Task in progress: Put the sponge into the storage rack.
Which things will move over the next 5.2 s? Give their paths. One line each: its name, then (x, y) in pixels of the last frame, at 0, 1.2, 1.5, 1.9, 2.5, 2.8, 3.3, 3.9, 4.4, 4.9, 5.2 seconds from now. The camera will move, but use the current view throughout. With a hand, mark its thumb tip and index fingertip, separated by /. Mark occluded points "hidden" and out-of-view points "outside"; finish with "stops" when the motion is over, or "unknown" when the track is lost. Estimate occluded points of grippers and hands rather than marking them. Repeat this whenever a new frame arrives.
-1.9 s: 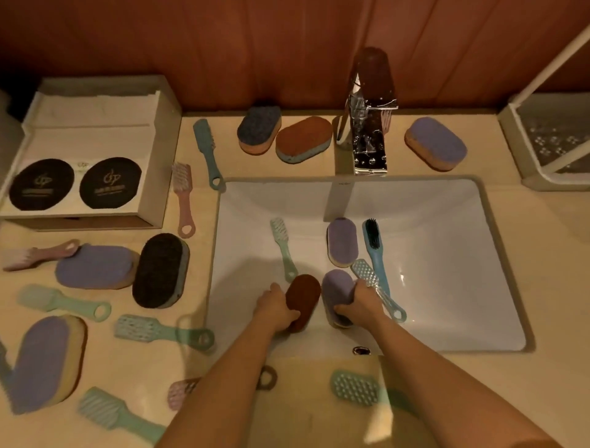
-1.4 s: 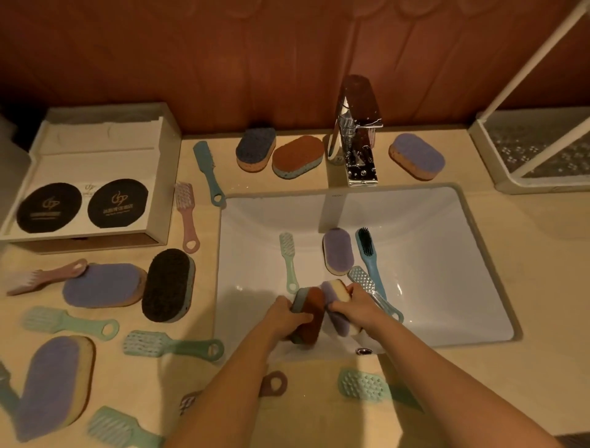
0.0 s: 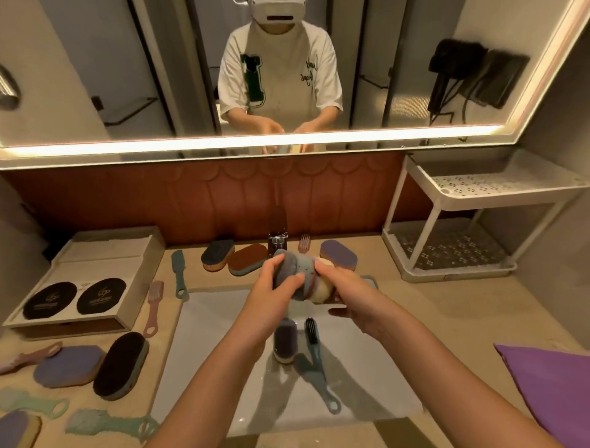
brown and blue sponge: (293, 272) (473, 160) (455, 164) (446, 164) (441, 164) stops
purple and yellow sponge: (319, 281) (489, 164) (471, 166) (461, 167) (454, 165) stops
purple and yellow sponge: (286, 340) (286, 340) (286, 340) (286, 340) (286, 340) (286, 340) (286, 340) (286, 340) (286, 340) (284, 339) (284, 325)
left hand: (301, 268)/(286, 247) (482, 161)/(456, 147) (459, 167)/(437, 151) (449, 167)/(428, 152) (443, 164)/(423, 164) (448, 165)/(426, 157) (398, 209)/(389, 206) (272, 305)/(276, 307) (273, 347)/(272, 348) (277, 340)/(275, 344) (282, 324)/(278, 322)
right hand: (312, 259)/(305, 261) (483, 157)/(468, 160) (467, 166)/(457, 160) (458, 166)/(454, 160) (449, 164)/(456, 185) (463, 157)/(480, 172) (401, 207)/(405, 214) (315, 299)/(317, 303) (290, 342)/(297, 329) (292, 337)/(291, 335) (299, 318)/(292, 320)

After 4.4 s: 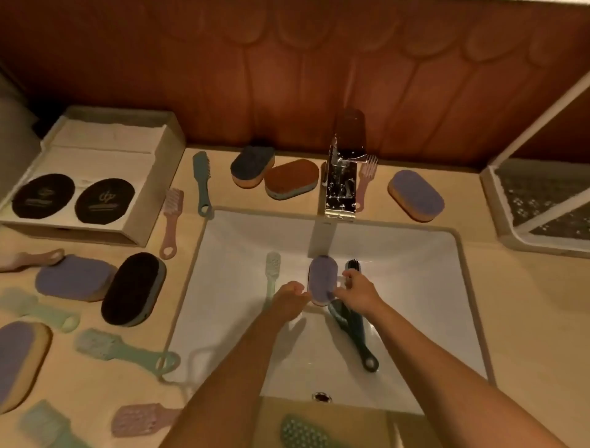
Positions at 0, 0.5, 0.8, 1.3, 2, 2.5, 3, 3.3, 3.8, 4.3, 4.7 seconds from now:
purple and yellow sponge: (323, 279) (321, 280) (327, 269) (350, 262) (365, 264) (367, 270) (423, 224) (471, 209) outside outside outside
purple and orange sponge: (416, 195) (416, 195) (416, 195) (409, 190) (400, 260) (403, 272) (493, 243) (555, 238) outside outside outside
left hand: (310, 294)/(308, 293) (314, 284)/(311, 286) (327, 271)/(322, 270) (347, 261)/(344, 264) (375, 258)/(358, 255) (379, 257)/(378, 254) (448, 236)/(430, 232) (507, 221)/(489, 221) outside outside outside
right hand: (331, 291)/(340, 274) (333, 283)/(330, 278) (348, 268)/(339, 269) (404, 211)/(421, 182) (404, 239)/(401, 230) (416, 250)/(394, 229) (478, 242)/(448, 214) (534, 237)/(470, 222) outside outside outside

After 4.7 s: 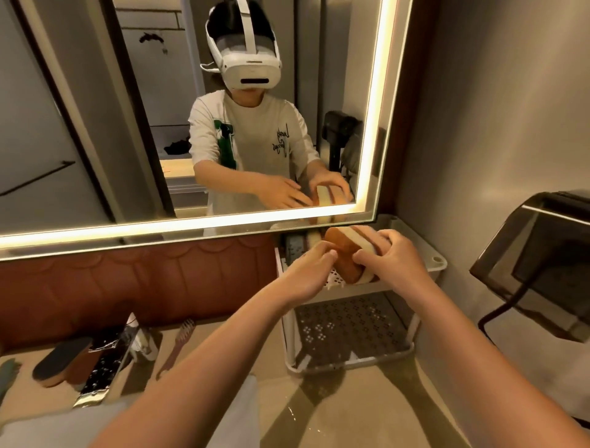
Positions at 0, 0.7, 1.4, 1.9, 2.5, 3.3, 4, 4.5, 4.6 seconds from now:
purple and yellow sponge: (350, 252) (339, 249) (331, 244) stops
purple and orange sponge: (371, 243) (355, 241) (346, 238) (351, 241) stops
brown and blue sponge: (81, 369) (81, 369) (81, 369) (81, 369) (81, 369) (81, 369) (69, 377) (45, 376) (3, 392)
left hand: (336, 248)/(342, 246) (337, 285)/(337, 284) (338, 285)/(337, 285) (337, 281)/(336, 271) (157, 367)/(165, 361) outside outside outside outside
right hand: (349, 253)/(368, 231) (330, 250)/(357, 231) (321, 247)/(342, 236) (332, 255)/(345, 238) (158, 338)/(163, 325) outside (75, 393)/(78, 351) (44, 391)/(57, 350) outside/(25, 355)

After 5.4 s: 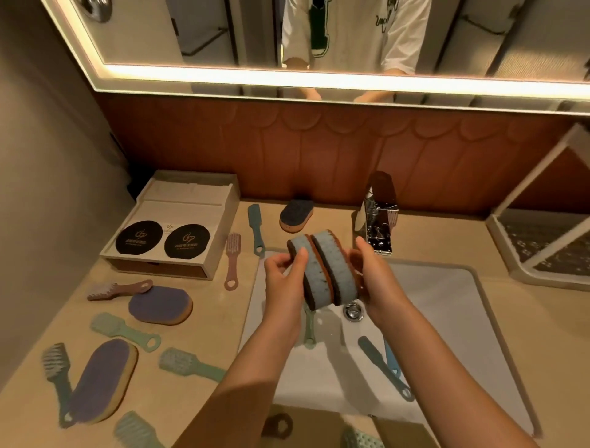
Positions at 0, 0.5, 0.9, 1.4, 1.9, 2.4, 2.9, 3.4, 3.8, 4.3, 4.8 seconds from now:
black and blue sponge: (310, 272) (353, 266) (398, 259) (548, 214) outside outside outside outside outside outside outside
brown and blue sponge: (336, 267) (381, 270) (431, 259) outside outside outside outside outside outside outside outside
left hand: (303, 248)/(295, 252) (362, 259)/(343, 244) (405, 239)/(420, 240) outside/(556, 199) outside outside outside outside outside outside outside
right hand: (353, 238)/(333, 254) (392, 254)/(375, 241) (440, 230)/(398, 227) (580, 217)/(533, 201) outside outside outside outside outside outside outside

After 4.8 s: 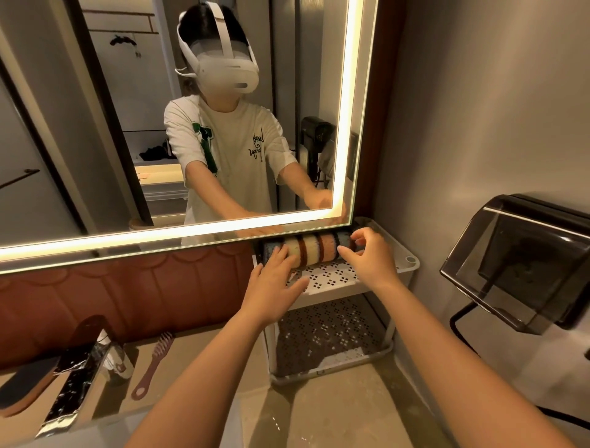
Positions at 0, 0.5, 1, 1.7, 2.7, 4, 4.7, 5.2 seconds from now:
dark gray and orange sponge: (26, 385) (26, 385) (26, 385) (26, 385) outside outside outside outside
left hand: (307, 273)/(297, 246) (213, 324)/(223, 307) outside outside outside outside outside outside/(35, 415)
right hand: (338, 245)/(350, 235) (242, 293)/(243, 282) outside/(26, 441) outside outside outside outside outside/(52, 425)

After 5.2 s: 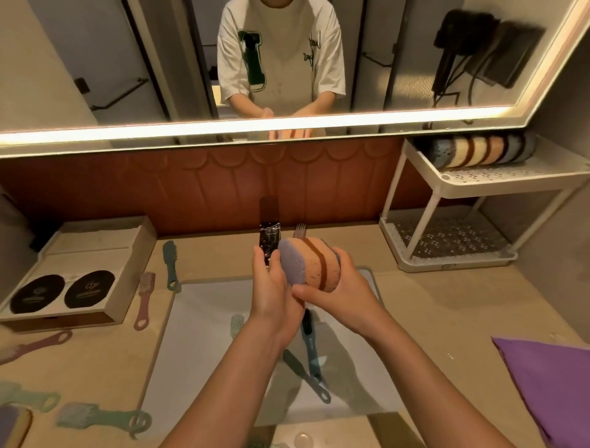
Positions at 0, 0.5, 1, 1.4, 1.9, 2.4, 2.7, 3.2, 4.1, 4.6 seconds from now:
purple and orange sponge: (300, 263) (435, 180) (552, 134) (550, 134) (518, 148) (510, 154) (510, 156) (510, 157) (487, 170) (486, 171)
dark gray and orange sponge: (323, 263) (450, 212) (557, 159) (563, 147) (579, 130) (559, 135) (551, 134) (540, 137) (557, 135) (557, 135)
left hand: (262, 244)/(285, 242) (401, 162)/(408, 159) (495, 155)/(476, 148) (578, 118)/(530, 127) (512, 136)/(506, 136) (499, 137)/(499, 144) (497, 138)/(502, 147) (500, 138)/(504, 150) (474, 158)/(455, 154) (487, 149)/(477, 148)
right hand: (289, 290)/(319, 243) (436, 181)/(439, 175) (556, 136)/(564, 125) (543, 148)/(559, 125) (587, 132)/outside (568, 126)/(587, 114) (554, 124)/(570, 116) (548, 135)/(544, 129) (485, 163)/(496, 171) (495, 155)/(498, 156)

